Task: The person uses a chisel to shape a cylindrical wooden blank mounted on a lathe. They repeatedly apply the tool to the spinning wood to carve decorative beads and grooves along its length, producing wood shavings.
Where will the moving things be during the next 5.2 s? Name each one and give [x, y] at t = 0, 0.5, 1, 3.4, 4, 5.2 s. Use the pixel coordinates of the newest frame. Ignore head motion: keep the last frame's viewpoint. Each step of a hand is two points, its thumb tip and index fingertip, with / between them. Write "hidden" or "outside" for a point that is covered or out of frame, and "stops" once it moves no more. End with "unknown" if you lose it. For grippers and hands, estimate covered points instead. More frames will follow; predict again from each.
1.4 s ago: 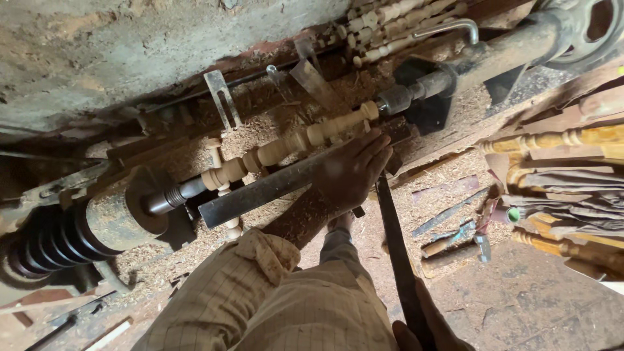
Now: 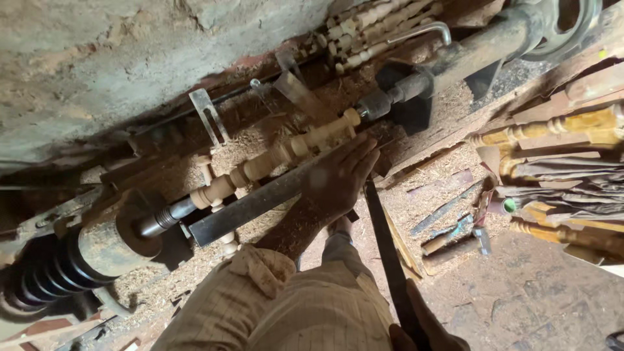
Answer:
long dark metal chisel: [386, 250] [428, 225] [437, 209] [409, 156] [410, 179] [414, 166]
left hand: [364, 167]/[372, 148] [366, 161]/[374, 141] [365, 166]/[366, 137] outside outside [321, 265]/[312, 227]
right hand: [396, 323]/[418, 281] [474, 305]/[475, 255] [479, 263]/[468, 221] [450, 209]/[454, 199] [456, 235]/[464, 228] [456, 224]/[462, 212]

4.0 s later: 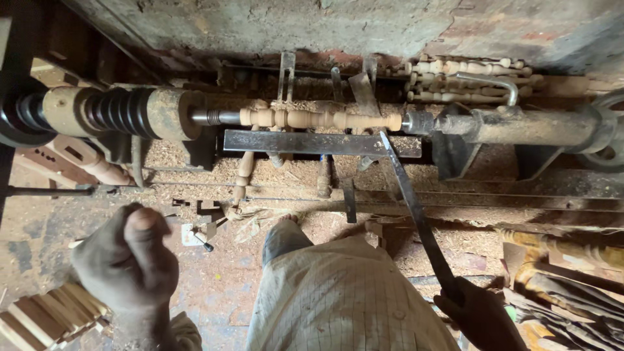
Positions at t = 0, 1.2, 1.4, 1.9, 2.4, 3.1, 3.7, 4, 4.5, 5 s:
long dark metal chisel: [422, 224] [434, 218] [433, 230] [398, 247] [425, 248] [405, 263] [373, 270] [391, 267] [433, 250] [439, 239]
left hand: [137, 213]/[159, 228] [303, 204]/[314, 165] [306, 207]/[313, 186] [355, 183]/[385, 172] [366, 177]/[376, 166] [356, 177]/[374, 160] [380, 178]/[396, 164] [379, 180]/[394, 169] [383, 168]/[395, 160] [382, 157]/[389, 152]
right hand: [436, 296]/[448, 297] [443, 291]/[456, 286] [441, 299]/[454, 298] [407, 324]/[428, 290] [466, 344]/[475, 303] outside/[448, 320] [356, 345]/[387, 322] outside/[414, 332] [466, 348]/[483, 304] [477, 314]/[483, 277]

